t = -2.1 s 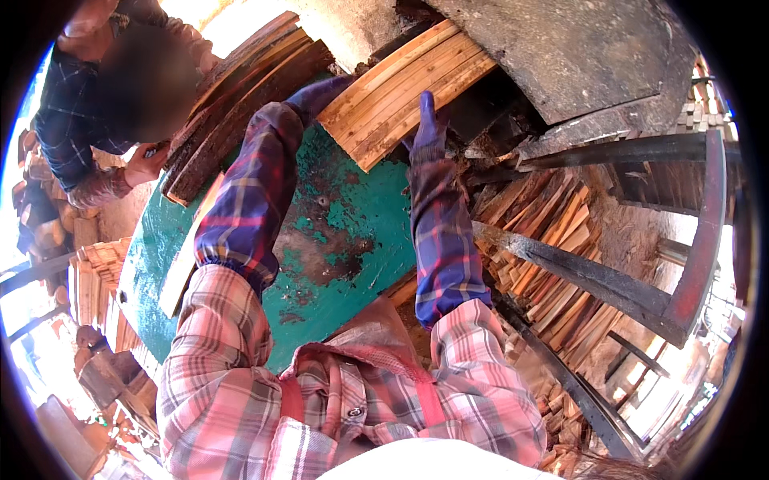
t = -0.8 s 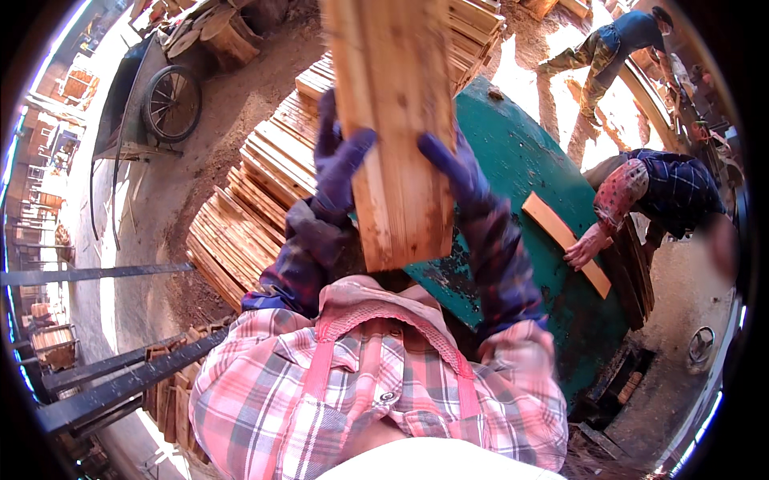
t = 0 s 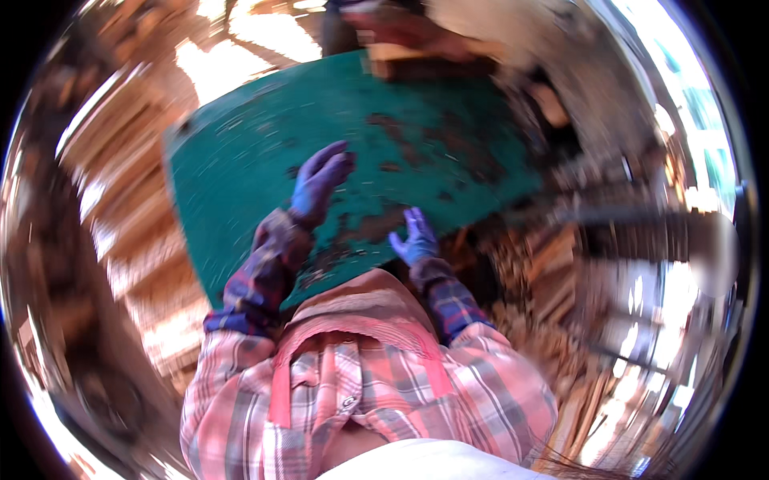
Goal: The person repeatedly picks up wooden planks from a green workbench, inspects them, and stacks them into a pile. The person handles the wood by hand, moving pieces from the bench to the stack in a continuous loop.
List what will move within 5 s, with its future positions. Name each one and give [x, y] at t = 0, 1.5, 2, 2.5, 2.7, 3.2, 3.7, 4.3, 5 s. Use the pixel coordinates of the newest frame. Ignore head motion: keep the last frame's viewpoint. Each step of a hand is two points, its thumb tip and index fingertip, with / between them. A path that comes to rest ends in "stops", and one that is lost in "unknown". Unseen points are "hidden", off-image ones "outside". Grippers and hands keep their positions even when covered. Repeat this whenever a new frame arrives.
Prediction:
narrow bark-edged plank: hidden [458, 141] [349, 116] [349, 116] [349, 116] [349, 116] [349, 116] hidden hidden
pale bark-edged plank: hidden [550, 123] [550, 132] [531, 194] [582, 244] hidden hidden hidden hidden
dark reddish bark slab: hidden hidden [515, 91] [515, 91] [515, 91] [448, 123] [416, 156] [480, 256] [553, 303]
bundle of sawn planks: hidden [524, 110] [524, 110] [524, 110] [524, 110] [524, 110] [524, 110] [524, 110] [495, 120]
left hand: [342, 156]/[346, 146] [446, 158]/[446, 134] [457, 165]/[451, 140] [444, 189]/[435, 169] [442, 205]/[444, 189] [448, 149]/[442, 124] [457, 158]/[439, 133] [483, 156]/[474, 118] [477, 134]/[484, 100]
right hand: [393, 235]/[409, 211] [455, 165]/[450, 164] [530, 131]/[523, 134] [492, 218]/[491, 219] [534, 264]/[535, 264] [585, 374]/[582, 365] [438, 205]/[436, 200] [489, 299]/[479, 295] [554, 304]/[542, 304]

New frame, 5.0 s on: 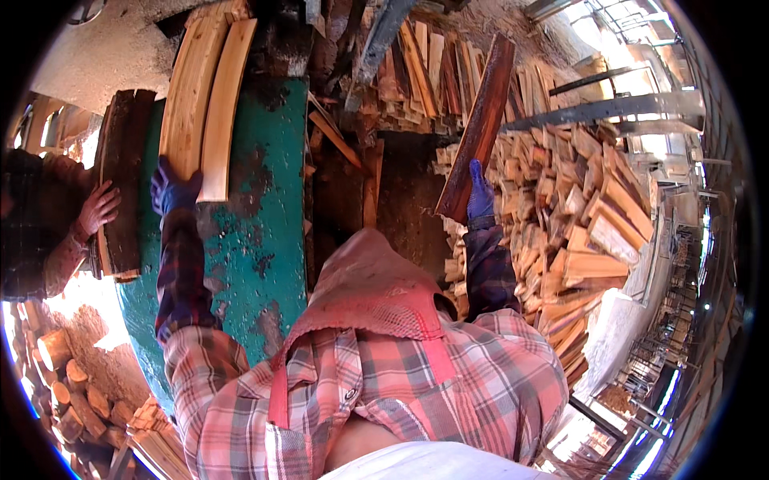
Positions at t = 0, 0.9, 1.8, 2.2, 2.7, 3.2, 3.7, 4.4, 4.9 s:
bundle of sawn planks: [207, 102] [197, 154] [223, 197] [240, 474] hidden hidden hidden hidden hidden
bundle of knotty planks: hidden hidden [191, 70] [191, 70] [191, 70] [191, 70] [194, 75] [249, 380] [261, 416]
pale knotty edge plank: hidden hidden hidden hidden hidden hidden hidden [255, 320] [257, 346]
bark-faced edge plank: hidden hidden hidden hidden hidden hidden hidden [239, 390] [257, 429]
left hand: [202, 171]/[162, 152] [196, 238]/[154, 231] [263, 302]/[209, 296] [335, 472]/outside [148, 424]/[144, 404] [159, 160]/[165, 160] [170, 134]/[174, 135] [312, 407]/[297, 400] [326, 424]/[311, 417]
right hand: [476, 159]/[465, 163] [563, 103]/[555, 99] [240, 175]/[240, 192] [210, 475]/outside [232, 300]/[234, 285] [251, 85]/[257, 93] [223, 99]/[250, 92] [306, 348]/[308, 344] [313, 399]/[296, 377]

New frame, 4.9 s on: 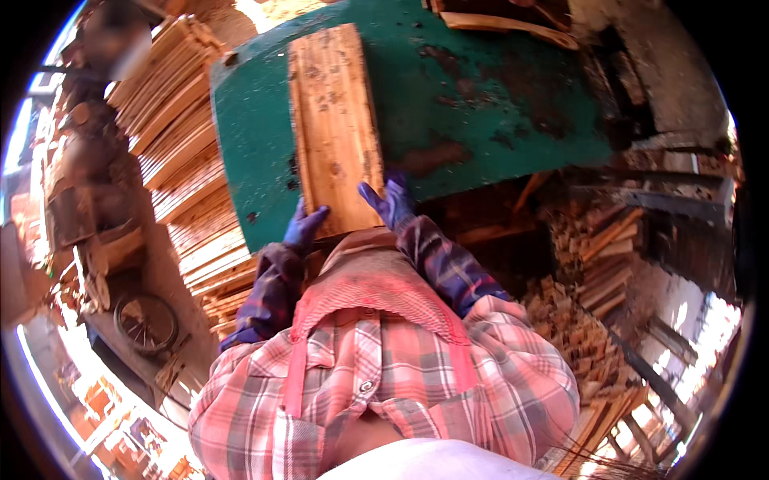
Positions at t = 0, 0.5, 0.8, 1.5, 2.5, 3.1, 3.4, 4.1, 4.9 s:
bundle of knotty planks: [336, 126] [343, 126] [343, 126] [330, 122] [167, 223] hidden hidden hidden hidden
pale knotty edge plank: [432, 122] [413, 124] [500, 154] [630, 441] hidden hidden hidden hidden hidden
bark-faced edge plank: [297, 126] [287, 115] [484, 152] [636, 440] hidden hidden hidden hidden hidden
bundle of sawn planks: hidden hidden hidden [633, 92] [633, 92] [633, 92] [633, 92] [638, 104] [361, 127]
left hand: [325, 209]/[320, 193] [315, 205]/[313, 185] [447, 258]/[453, 218] [318, 121]/[295, 112] [188, 244]/[166, 213] outside [534, 83]/[522, 72] [610, 100]/[600, 94] [358, 208]/[349, 194]
right hand: [358, 189]/[376, 168] [415, 187]/[410, 171] [456, 221]/[442, 213] [648, 416]/[648, 406] [211, 196]/[201, 175] [432, 123]/[447, 109] [584, 165]/[576, 165] [629, 132]/[610, 120] [420, 168]/[415, 164]

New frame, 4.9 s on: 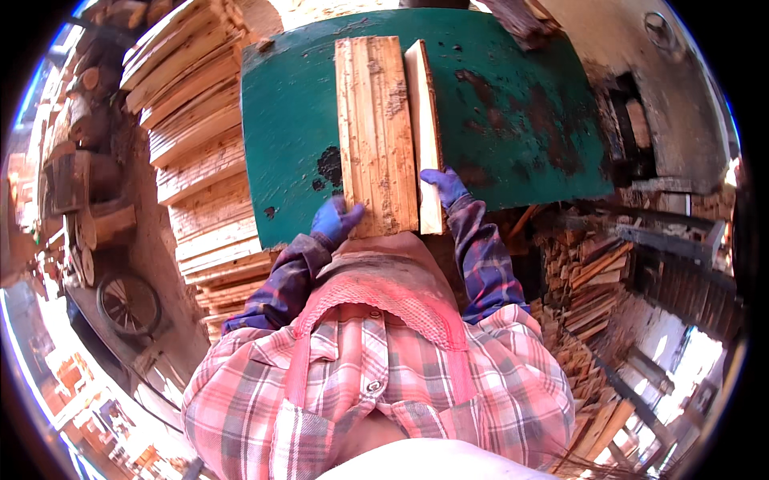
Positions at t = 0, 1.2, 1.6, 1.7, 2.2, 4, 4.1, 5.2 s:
bundle of sawn planks: [375, 134] [318, 127] [272, 209] [203, 228] hidden hidden hidden hidden
bundle of sawn planks: hidden [670, 259] [670, 259] [670, 259] [670, 259] [662, 166] [660, 166] [363, 266]
left hand: [364, 207]/[355, 195] [283, 146]/[273, 127] [254, 203]/[274, 181] [188, 239]/[190, 201] unknown
right hand: [422, 175]/[417, 171] [401, 152]/[417, 144] [326, 187]/[322, 177] [284, 197]/[274, 179] unknown

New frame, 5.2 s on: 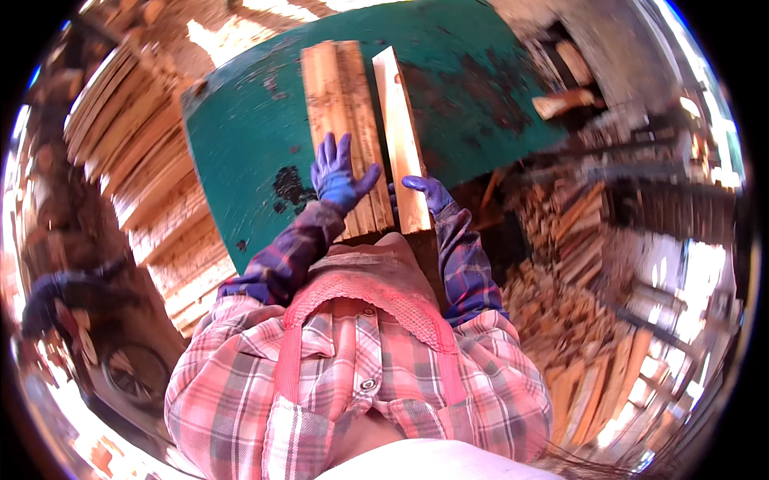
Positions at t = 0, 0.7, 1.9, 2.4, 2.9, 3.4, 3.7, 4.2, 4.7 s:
bundle of sawn planks: [345, 132] [360, 141] [325, 184] [59, 349] hidden hidden hidden hidden hidden
pale edge plank: [400, 138] [561, 457] hidden hidden hidden hidden hidden hidden hidden
bundle of sawn planks: [573, 60] [573, 60] [573, 60] [573, 60] [573, 60] [592, 92] [572, 85] [493, 95] [397, 136]
left hand: [377, 171]/[346, 137] [346, 155]/[333, 128] [309, 172]/[309, 151] [81, 264]/[63, 258] [420, 109]/[412, 104] [569, 94]/[561, 64] [545, 61]/[535, 66] [447, 106]/[442, 105] [348, 202]/[340, 165]
right hand: [407, 179]/[394, 182] [546, 418]/[545, 442] [361, 160]/[347, 153] [75, 220]/[74, 159] [469, 181]/[463, 177] [576, 114]/[571, 118] [563, 92]/[567, 105] [480, 122]/[500, 130] [461, 168]/[439, 165]

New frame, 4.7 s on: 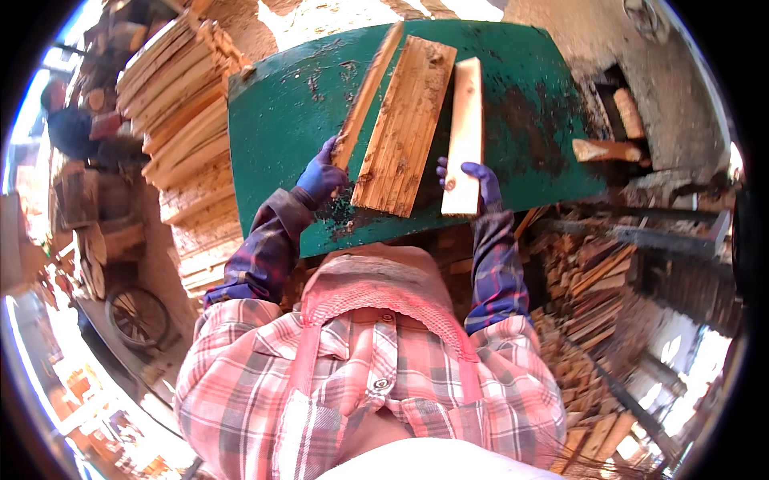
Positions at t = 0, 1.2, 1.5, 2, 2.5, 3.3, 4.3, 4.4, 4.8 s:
bundle of sawn planks: [404, 126] [413, 118] [411, 125] [231, 118] hidden hidden hidden hidden hidden
bundle of sawn planks: [628, 113] [628, 113] [628, 113] [628, 113] [628, 113] [638, 122] [464, 125] [422, 127] [395, 136]
rounded bark offcut: [607, 151] [607, 151] [607, 151] [607, 151] [607, 151] [617, 153] [509, 154] [480, 152] [515, 89]
pale edge plank: hidden hidden hidden hidden hidden hidden [502, 145] [469, 140] [482, 69]
thin brown edge plank: hidden hidden hidden hidden hidden hidden [434, 109] [389, 114] [354, 110]
left hand: [343, 175]/[344, 141] [390, 164]/[370, 126] [353, 146]/[354, 140] [229, 166]/[207, 146] [228, 146]/[222, 139] [583, 84]/[576, 88] [430, 187]/[411, 162] [391, 206]/[375, 179] [358, 217]/[343, 181]
right hand: [459, 168]/[442, 162] [592, 223]/[589, 225] [414, 150]/[425, 145] [254, 115]/[247, 111] [297, 141]/[303, 123] [623, 152]/[616, 152] [486, 173]/[492, 177] [457, 172]/[462, 174] [465, 124]/[480, 114]

